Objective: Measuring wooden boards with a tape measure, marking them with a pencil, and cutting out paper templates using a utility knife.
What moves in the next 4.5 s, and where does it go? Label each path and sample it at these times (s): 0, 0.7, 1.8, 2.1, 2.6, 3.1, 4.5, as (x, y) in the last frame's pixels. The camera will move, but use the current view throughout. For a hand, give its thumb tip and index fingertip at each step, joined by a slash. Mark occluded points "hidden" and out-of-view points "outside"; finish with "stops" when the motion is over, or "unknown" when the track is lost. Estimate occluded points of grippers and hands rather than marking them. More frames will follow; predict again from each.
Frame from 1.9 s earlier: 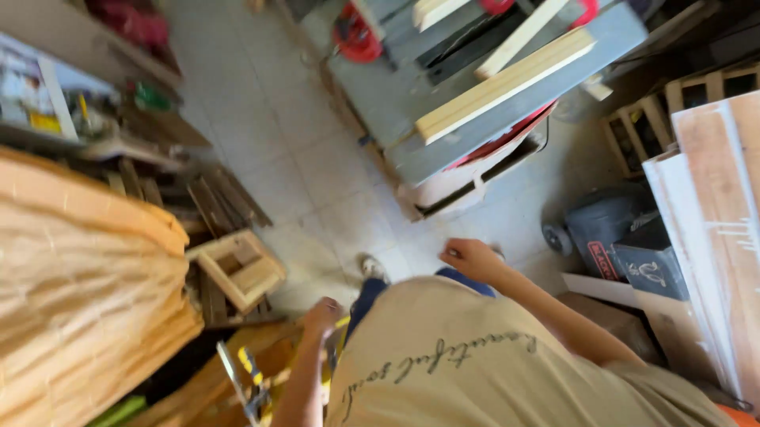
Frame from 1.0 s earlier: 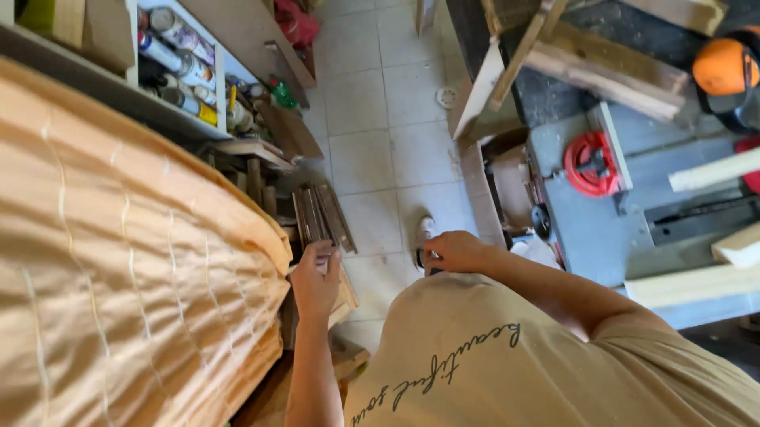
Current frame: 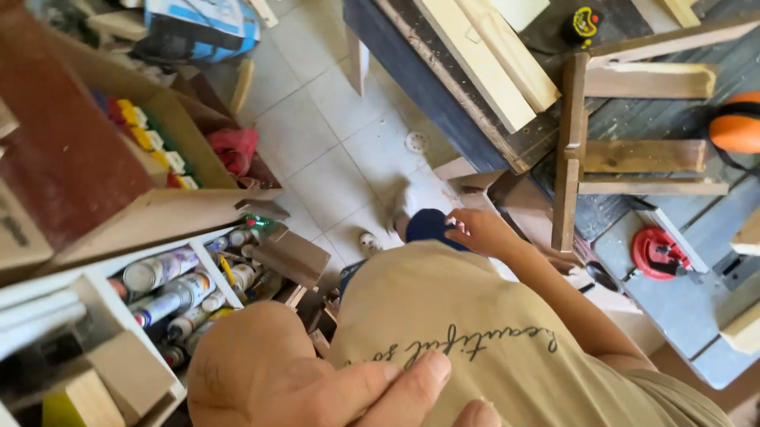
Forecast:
black and yellow tape measure: (583, 24) (583, 24) outside (542, 49) (492, 84) (529, 12) (496, 134)
left hand: (452, 387)/(452, 354) (349, 20)/(346, 4) outside outside outside outside outside
right hand: (449, 235)/(449, 221) (490, 65)/(497, 54) outside (577, 19)/(548, 11) (520, 52)/(482, 52) outside (480, 111)/(495, 122)

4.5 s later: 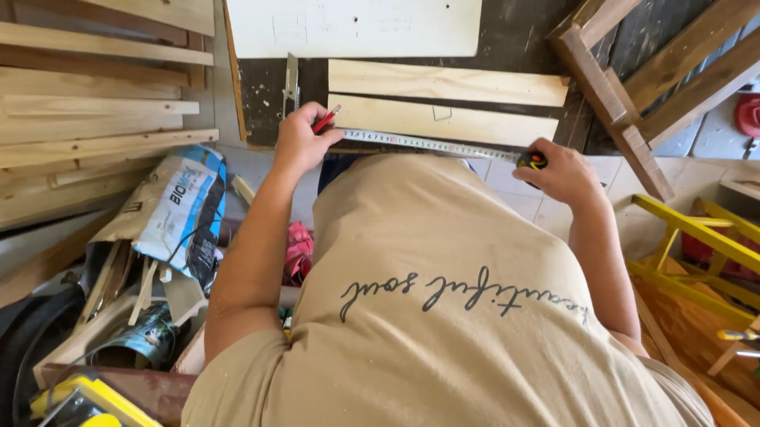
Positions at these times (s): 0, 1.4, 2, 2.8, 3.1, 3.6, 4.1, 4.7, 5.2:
black and yellow tape measure: (533, 163) (567, 127) (567, 126) (562, 119) (562, 109) stops
red pencil: (324, 120) (321, 106) (319, 108) (314, 104) (324, 93) (318, 77) (321, 71) (309, 58) (407, 64)
left hand: (344, 134)/(334, 125) (329, 105)/(326, 106) (332, 103)/(328, 102) (327, 106)/(322, 100) (328, 95)/(326, 84) (334, 75)/(324, 59) (323, 75)/(326, 51) (323, 31)/(344, 55) (422, 63)/(422, 69)
right hand: (510, 174)/(525, 156) (565, 124)/(559, 126) (566, 126)/(558, 125) (562, 120)/(553, 121) (561, 107)/(552, 109) stops

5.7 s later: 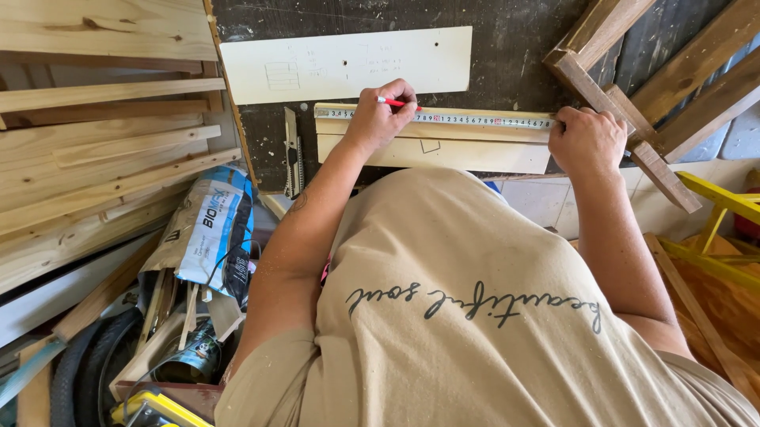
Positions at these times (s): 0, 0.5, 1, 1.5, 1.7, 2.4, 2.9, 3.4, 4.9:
black and yellow tape measure: (560, 126) (559, 125) (561, 126) (564, 137) (558, 164) stops
red pencil: (398, 103) (397, 104) (329, 100) (303, 123) (291, 134) (306, 159) stops
left hand: (413, 104)/(413, 110) (413, 105)/(413, 110) (339, 92)/(349, 98) (311, 121)/(319, 122) (308, 135)/(307, 126) (322, 154)/(321, 153) stops
right hand: (562, 125)/(557, 129) (561, 124)/(556, 127) (562, 123)/(557, 125) (563, 132)/(558, 144) (549, 157)/(543, 163) (556, 164)/(551, 172) stops

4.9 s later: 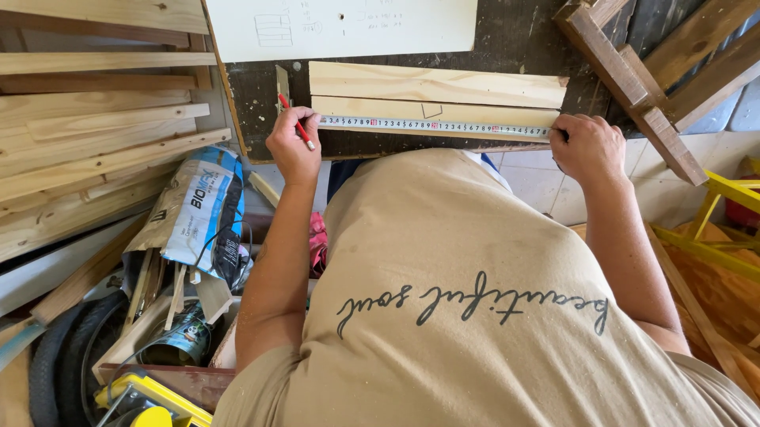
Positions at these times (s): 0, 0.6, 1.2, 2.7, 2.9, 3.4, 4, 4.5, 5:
black and yellow tape measure: (560, 135) (567, 122) (568, 106) (564, 104) (565, 105) (566, 106) (566, 109) (502, 171) (437, 175)
red pencil: (297, 122) (291, 101) (293, 83) (402, 75) (394, 70) (320, 77) (314, 76) (419, 81) (391, 81)
left hand: (313, 114)/(311, 115) (309, 95)/(308, 96) (309, 74)/(309, 76) (416, 75)/(417, 79) (412, 68)/(413, 74) (332, 86)/(334, 76) (323, 80)/(327, 81) (438, 97)/(433, 95) (418, 101)/(415, 92)
right hand: (557, 130)/(554, 138) (566, 116)/(560, 124) (567, 100)/(562, 108) (564, 99)/(557, 104) (564, 99)/(556, 104) (565, 98)/(557, 102) (564, 103)/(559, 109) (483, 135)/(498, 149) (425, 132)/(421, 148)

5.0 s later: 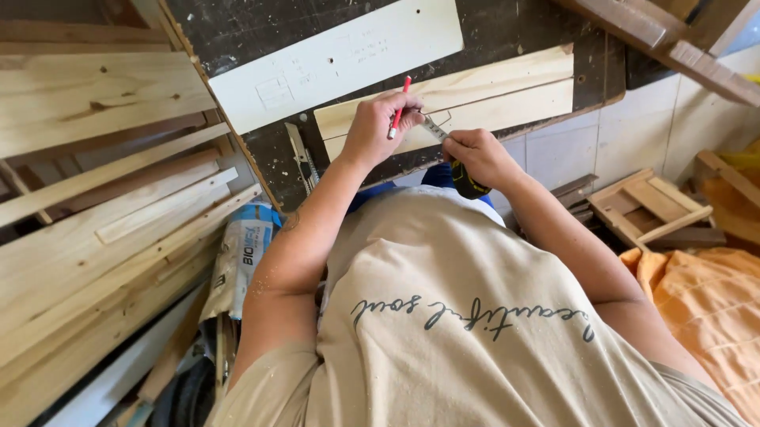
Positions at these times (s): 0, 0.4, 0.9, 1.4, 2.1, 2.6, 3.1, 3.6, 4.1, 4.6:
red pencil: (399, 107) (394, 86) (401, 79) (404, 77) (407, 70) (394, 69) stops
left hand: (429, 117)/(425, 110) (416, 87)/(414, 81) (419, 83)/(417, 78) (426, 88)/(424, 73) (432, 92)/(427, 79) (405, 70)/(404, 71) (419, 64)/(415, 67) stops
right hand: (444, 141)/(444, 158) (446, 135)/(445, 146) (447, 131)/(450, 125) (445, 136)/(427, 107) (447, 132)/(429, 110) (460, 132)/(442, 108) (471, 147)/(437, 110) stops

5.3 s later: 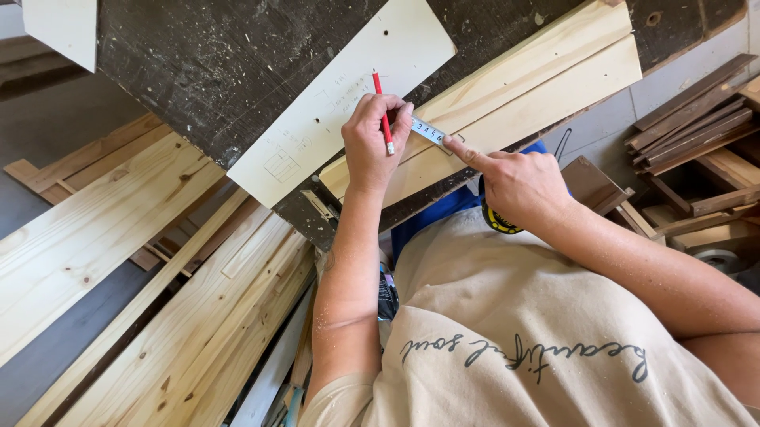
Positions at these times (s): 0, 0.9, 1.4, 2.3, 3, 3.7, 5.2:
red pencil: (382, 113) (382, 113) (363, 125) (395, 121) (405, 125) (411, 130) (401, 128)
left hand: (410, 104)/(402, 107) (408, 103)/(400, 107) (377, 112)/(374, 80) (413, 119)/(414, 116) (422, 123)/(422, 124) (435, 129)/(431, 127) (421, 124)/(420, 123)

